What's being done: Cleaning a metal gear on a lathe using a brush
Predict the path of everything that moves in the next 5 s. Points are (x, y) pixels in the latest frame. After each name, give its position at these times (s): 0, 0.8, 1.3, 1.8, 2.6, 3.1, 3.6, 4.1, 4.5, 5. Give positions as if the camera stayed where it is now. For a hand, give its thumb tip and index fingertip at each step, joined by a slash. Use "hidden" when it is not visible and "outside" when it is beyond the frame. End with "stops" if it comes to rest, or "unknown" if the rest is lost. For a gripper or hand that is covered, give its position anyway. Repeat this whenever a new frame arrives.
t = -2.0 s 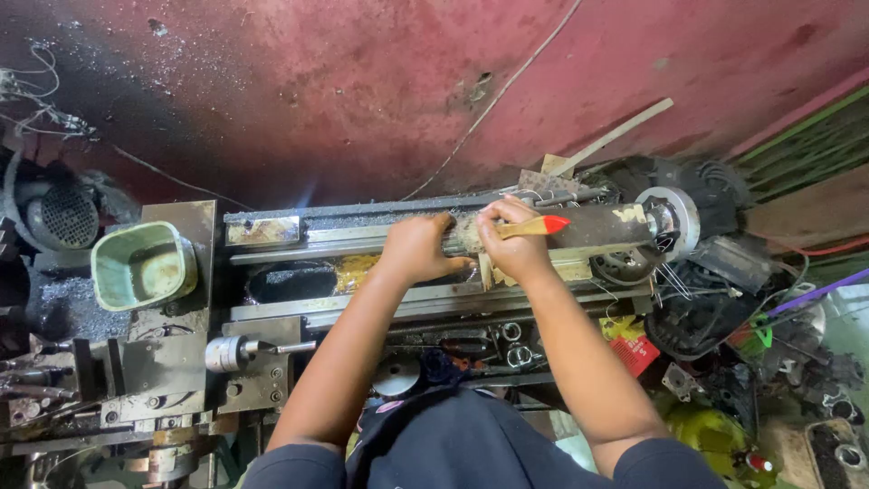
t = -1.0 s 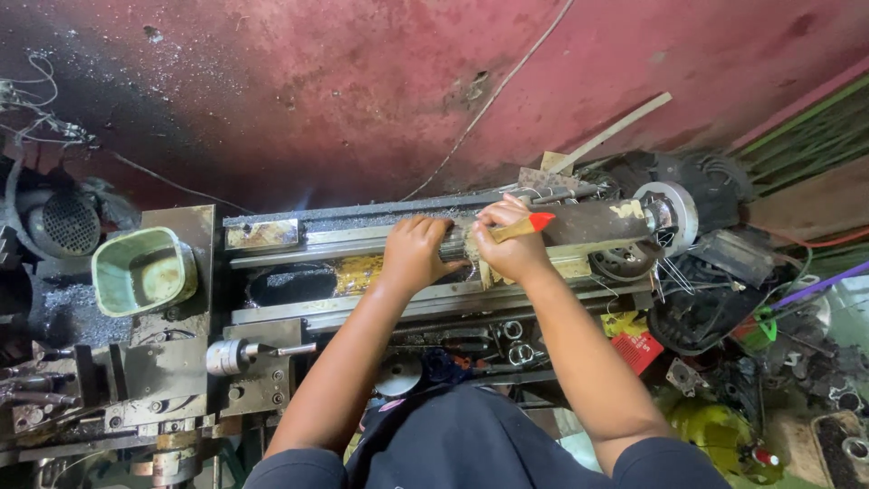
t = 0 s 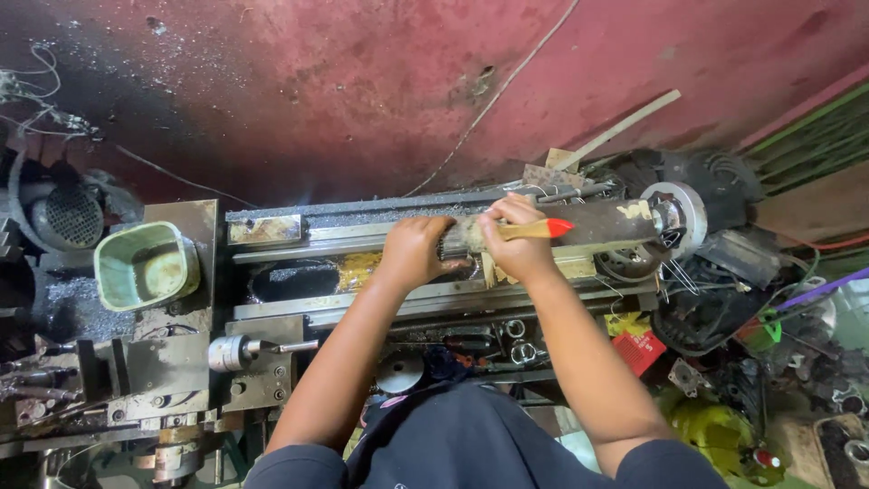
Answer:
wooden brush with red tip: (517, 231) (504, 232) (502, 275) (518, 266) (506, 272) (515, 264) (522, 249) (516, 263) (516, 266) (501, 255)
right hand: (483, 217)/(488, 224) (469, 223)/(474, 226) (477, 261)/(470, 254) (493, 263)/(480, 257) (488, 268)/(473, 271) (495, 255)/(478, 259) (496, 235)/(482, 241) (500, 253)/(481, 257) (492, 255)/(475, 256) (486, 243)/(473, 241)

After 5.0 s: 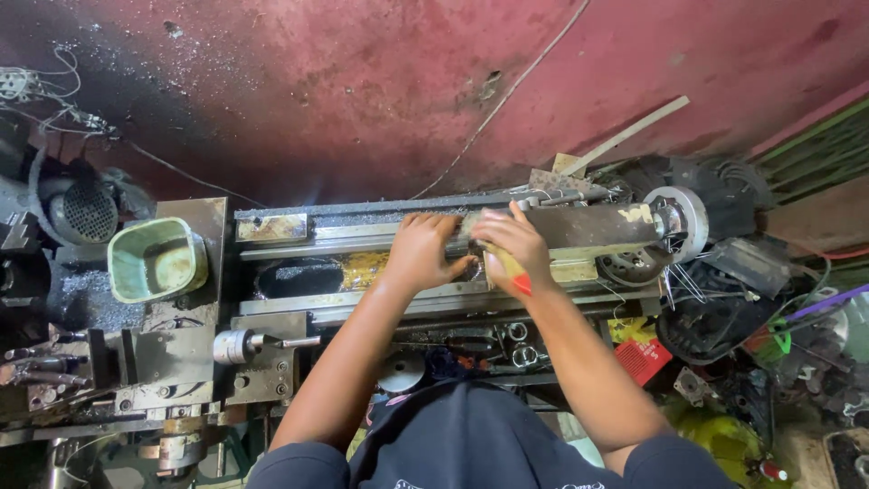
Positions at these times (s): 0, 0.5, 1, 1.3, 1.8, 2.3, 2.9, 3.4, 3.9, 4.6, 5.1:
wooden brush with red tip: (500, 255) (499, 264) (478, 279) (507, 257) (516, 268) (516, 268) (505, 250) (519, 264) (539, 247) (491, 200) (517, 234)
left hand: (468, 263)/(459, 222) (462, 268)/(453, 225) (458, 267)/(449, 232) (461, 269)/(449, 230) (461, 269)/(449, 227) (459, 269)/(450, 228) (463, 268)/(452, 229) (461, 269)/(454, 225) (474, 281)/(480, 232) (477, 290)/(479, 280) (461, 263)/(459, 227)
right hand: (485, 243)/(473, 240) (489, 251)/(467, 249) (464, 277)/(458, 258) (491, 256)/(478, 241) (491, 264)/(478, 261) (485, 267)/(472, 261) (484, 242)/(473, 232) (491, 258)/(477, 256) (501, 248)/(491, 247) (459, 205)/(460, 203) (483, 224)/(484, 236)

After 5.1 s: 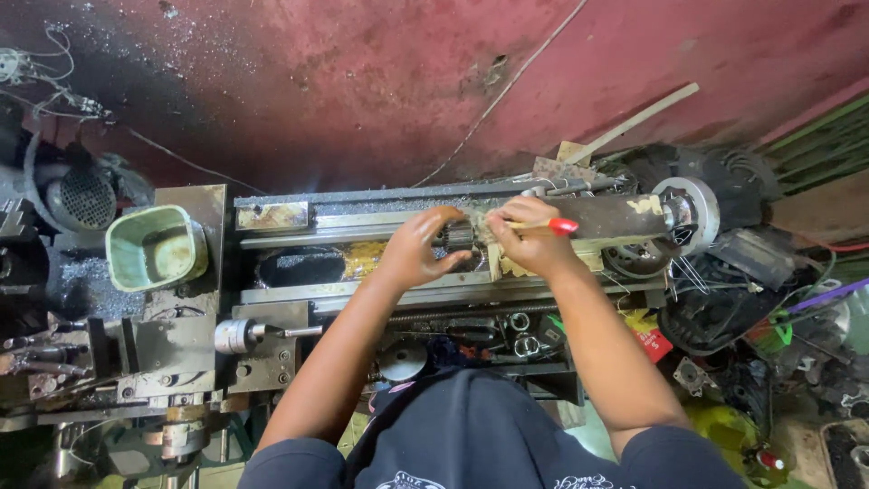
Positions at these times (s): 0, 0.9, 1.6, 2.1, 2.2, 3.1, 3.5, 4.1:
wooden brush with red tip: (523, 227) (511, 229) (515, 237) (520, 237) (515, 243) (520, 240) (529, 239) (516, 238)
right hand: (488, 216)/(489, 228) (467, 231)/(470, 225) (473, 236)/(475, 238) (481, 225)/(483, 233) (484, 233)/(489, 245) (492, 220)/(490, 228) (501, 215)/(502, 226) (486, 222)/(491, 227)

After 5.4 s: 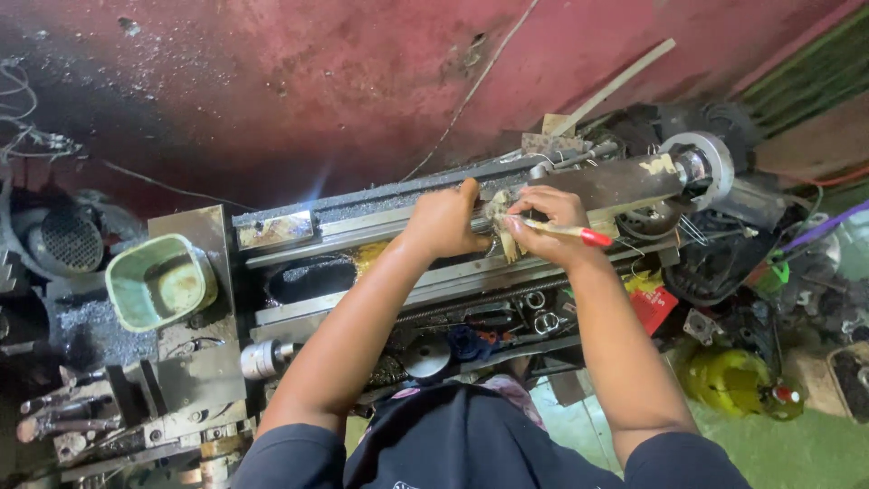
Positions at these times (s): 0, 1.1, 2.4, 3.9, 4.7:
wooden brush with red tip: (547, 227) (545, 220) (539, 214) (539, 210) (543, 205)
right hand: (508, 220)/(515, 216) (505, 211)/(508, 204) (501, 208)/(507, 205) (505, 202)/(510, 205) (514, 191)/(516, 198)

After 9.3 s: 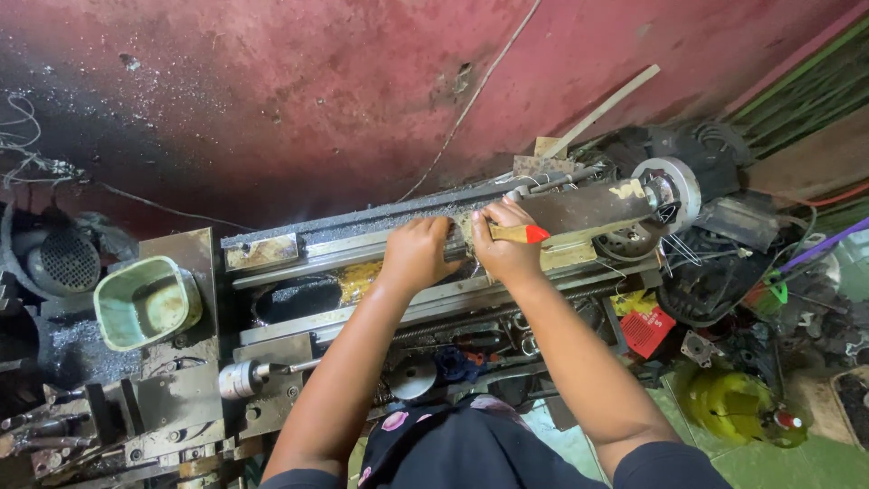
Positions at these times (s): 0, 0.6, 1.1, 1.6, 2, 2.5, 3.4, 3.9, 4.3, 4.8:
wooden brush with red tip: (504, 232) (501, 233) (512, 228) (515, 229) (522, 229) (515, 235) (505, 235) (503, 231) (514, 235) (512, 233)

